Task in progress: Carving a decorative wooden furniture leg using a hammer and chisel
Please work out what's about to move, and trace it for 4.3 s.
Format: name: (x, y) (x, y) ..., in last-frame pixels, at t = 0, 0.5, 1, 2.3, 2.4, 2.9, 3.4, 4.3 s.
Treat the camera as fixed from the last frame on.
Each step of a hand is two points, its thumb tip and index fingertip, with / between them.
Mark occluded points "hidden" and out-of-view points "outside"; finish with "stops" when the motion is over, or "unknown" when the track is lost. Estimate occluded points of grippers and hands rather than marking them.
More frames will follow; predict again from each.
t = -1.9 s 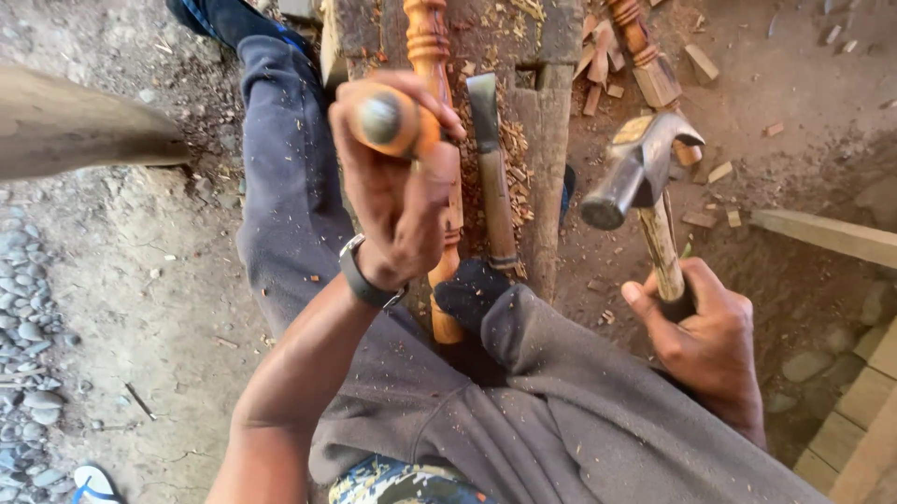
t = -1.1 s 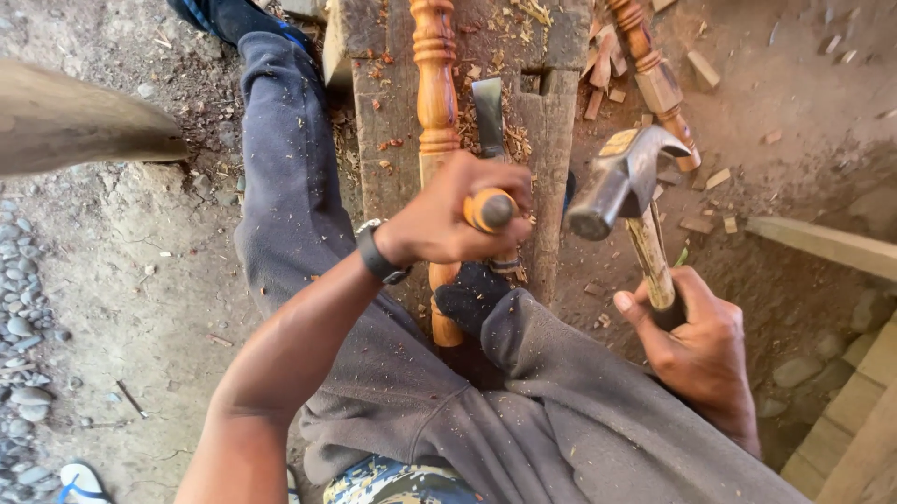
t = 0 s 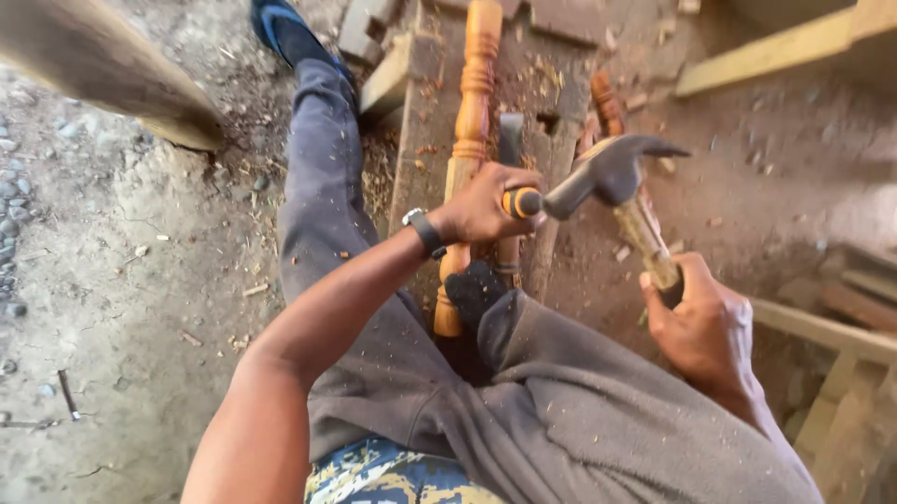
claw hammer with wooden handle: (628, 207) (624, 220) (673, 235) (732, 230) (733, 235) (718, 226) (707, 230) (711, 241)
narrow chisel with orange and black handle: (513, 203) (518, 188) (519, 122) (542, 121) (540, 131) stops
wide chisel with wooden handle: (510, 168) (510, 168) (510, 168) (510, 168) (510, 168) (510, 168) (511, 194) (583, 176)
left hand: (539, 236)/(535, 227) (538, 220)/(527, 218) (544, 114)/(528, 131) (536, 195)/(556, 172) (510, 235)/(535, 195) (507, 274)/(505, 207) (495, 236)/(519, 230) (585, 219)/(604, 187)
right hand: (638, 292)/(659, 285) (596, 282)/(611, 287) (626, 280)/(640, 295) (650, 279)/(668, 295) (651, 280)/(669, 296) (642, 278)/(659, 293) (635, 280)/(650, 289) (637, 279)/(657, 297)

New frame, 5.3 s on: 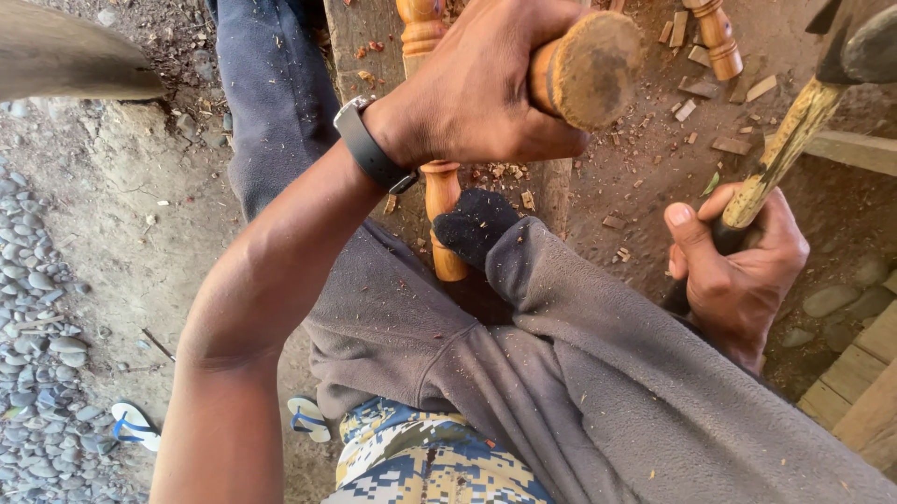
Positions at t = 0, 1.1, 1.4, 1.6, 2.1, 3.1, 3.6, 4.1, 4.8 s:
claw hammer with wooden handle: (802, 123) outside (612, 118) (653, 129) (720, 145) (717, 134) (633, 122) (701, 124) (651, 106)
wide chisel with wooden handle: (554, 77) (479, 82) (475, 78) (491, 204) (544, 102) (533, 129) (511, 126) (484, 125) (487, 60)
left hand: (580, 142)/(576, 84) (529, 129)/(502, 110) (515, 116)/(519, 105) (527, 218)/(538, 199) (589, 149)/(589, 125) (577, 164)/(568, 141) (564, 170)/(533, 160) (539, 161)/(510, 149) (547, 136)/(556, 110)
right hand: (671, 201)/(701, 222) outside (661, 217)/(683, 198) (643, 224)/(668, 220) (659, 225)/(692, 239) (660, 219)/(688, 237) (675, 214)/(690, 220) (730, 219)/(742, 245) (633, 209)/(658, 220)

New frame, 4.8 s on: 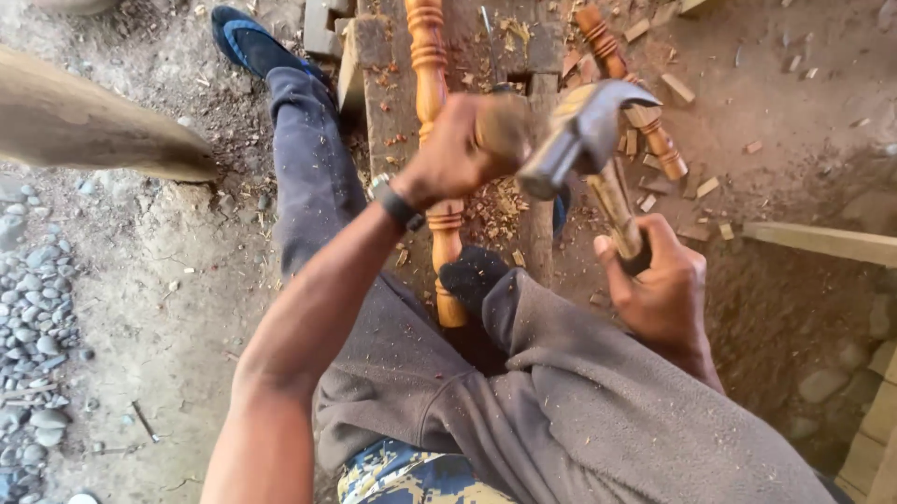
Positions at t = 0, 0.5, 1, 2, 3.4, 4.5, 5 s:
claw hammer with wooden handle: (603, 171) (656, 176) (640, 179) (580, 172) (623, 193) (613, 198) (607, 197)
wide chisel with wooden handle: (488, 133) (511, 145) (506, 145) (477, 149) (417, 174) (411, 161) (407, 159)
left hand: (530, 182)/(535, 168) (550, 172)/(534, 163) (542, 173)/(525, 163) (505, 175)/(504, 162) (458, 166)/(432, 157) (451, 154)/(426, 149) (446, 150)/(423, 146)
right hand: (600, 246)/(619, 253) (623, 245)/(645, 266) (617, 246)/(637, 260) (619, 256)/(638, 231) (613, 258)/(633, 270) (611, 260)/(631, 267) (610, 261)/(628, 265)

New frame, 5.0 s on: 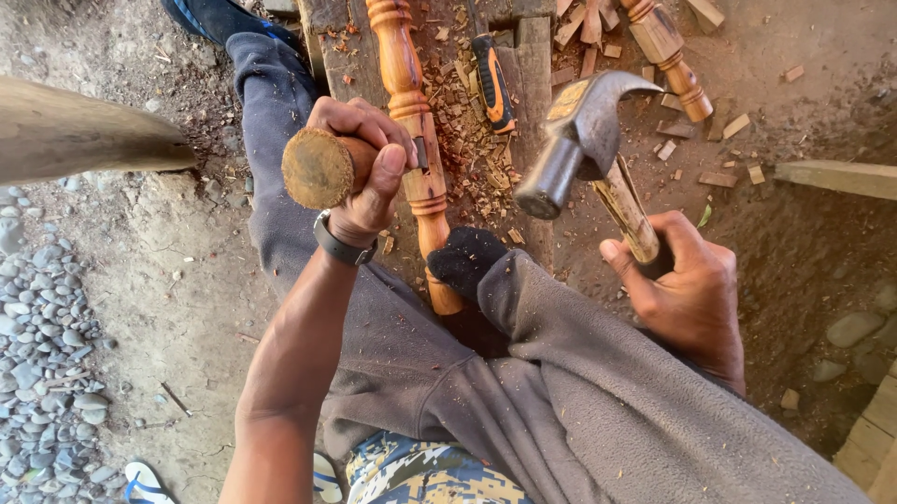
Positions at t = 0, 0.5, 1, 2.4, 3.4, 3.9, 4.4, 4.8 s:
claw hammer with wooden handle: (605, 171) (596, 171) (592, 172) (509, 209) (531, 200) (534, 183) (690, 223) (775, 245)
wide chisel with wooden handle: (353, 160) (353, 156) (349, 156) (352, 172) hidden hidden (369, 154) (355, 191)
left hand: (396, 146)/(372, 139) (399, 144)/(372, 134) (393, 145)/(363, 133) (404, 152)/(377, 170) (423, 104)/(419, 99) (448, 164)/(450, 120) (423, 140)/(421, 148) (404, 170)/(394, 177)
right hand: (609, 245)/(630, 249) (606, 246)/(631, 250) (603, 245)/(628, 250) (615, 230)/(609, 239) (664, 237)/(659, 250) (648, 224)/(652, 228) (606, 257)/(633, 273) (665, 259)/(679, 276)

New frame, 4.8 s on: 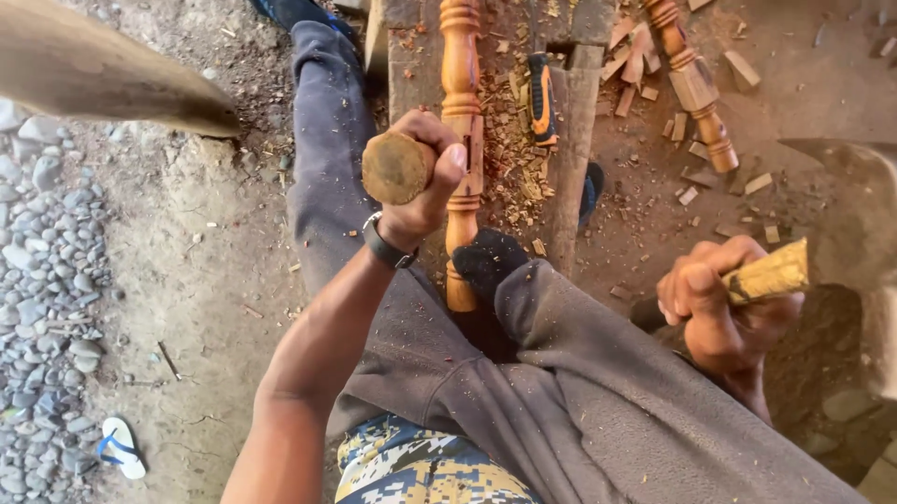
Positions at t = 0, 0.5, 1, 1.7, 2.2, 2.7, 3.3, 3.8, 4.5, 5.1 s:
claw hammer with wooden handle: (799, 266) (785, 263) (631, 237) (526, 245) (537, 184) (571, 153) (573, 167) (560, 189) (548, 207) (560, 202)
wide chisel with wooden handle: (411, 161) (419, 163) (414, 183) hidden hidden (443, 120) (429, 113) (427, 178) hidden hidden
left hand: (460, 148)/(448, 155) (468, 146)/(461, 154) (467, 169)/(451, 176) (435, 177)/(457, 159) (445, 157)/(492, 130) (497, 149)/(484, 139) (485, 106)/(467, 115) (475, 172)/(465, 153) (524, 193)/(499, 169) (521, 211)/(490, 196)
right hand: (691, 267)/(701, 288) (676, 280)/(688, 293) (592, 271)/(628, 247) (619, 217)/(623, 244) (626, 200)/(635, 225) (607, 224)/(625, 208) (609, 239)/(624, 215) (612, 238)/(613, 235) (631, 210)/(625, 228) (633, 241)/(625, 235)

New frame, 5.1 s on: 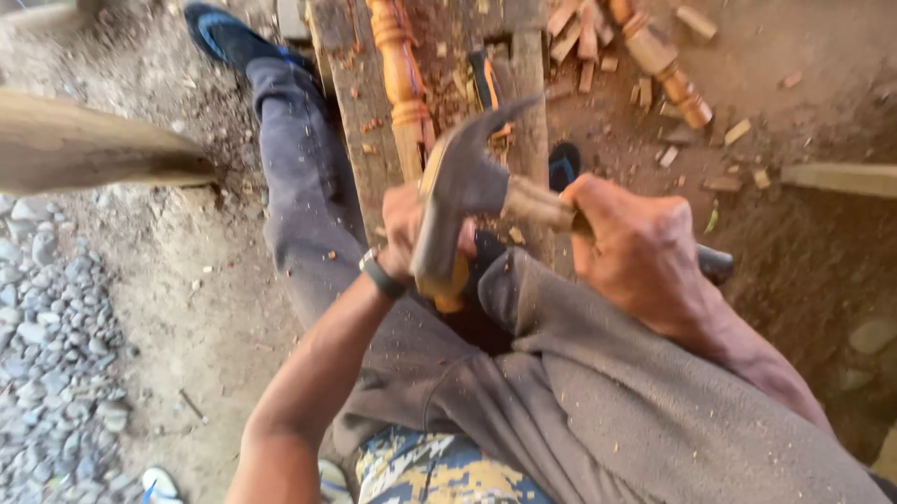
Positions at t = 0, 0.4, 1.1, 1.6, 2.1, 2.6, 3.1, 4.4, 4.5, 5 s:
claw hammer with wooden handle: (512, 196) (642, 147) (745, 142) (757, 145) (687, 153) (583, 100) (511, 173) (540, 160) (540, 161) (547, 160)
narrow chisel with orange and black handle: (485, 77) (485, 77) (475, 59) (421, 69) (377, 125) (421, 157) (418, 174) (452, 252) (445, 251) (378, 163)
wide chisel with wooden handle: hidden (458, 192) (475, 173) stops
left hand: (480, 211)/(450, 201) (512, 217)/(502, 208) (504, 118)/(526, 96) (444, 98)/(446, 70) (417, 117)/(412, 134) (463, 164)/(447, 176) (467, 176)/(462, 172) (482, 295)/(478, 287) (475, 296)/(471, 290) (445, 191)/(458, 167)
right hand: (589, 221)/(578, 217) (627, 192)/(660, 216) (658, 179)/(693, 192) (658, 183)/(673, 202) (622, 192)/(655, 187) (619, 170)/(628, 186) (603, 183)/(577, 147) (565, 221)/(576, 212) (566, 221)/(575, 213) (568, 226)/(584, 211)

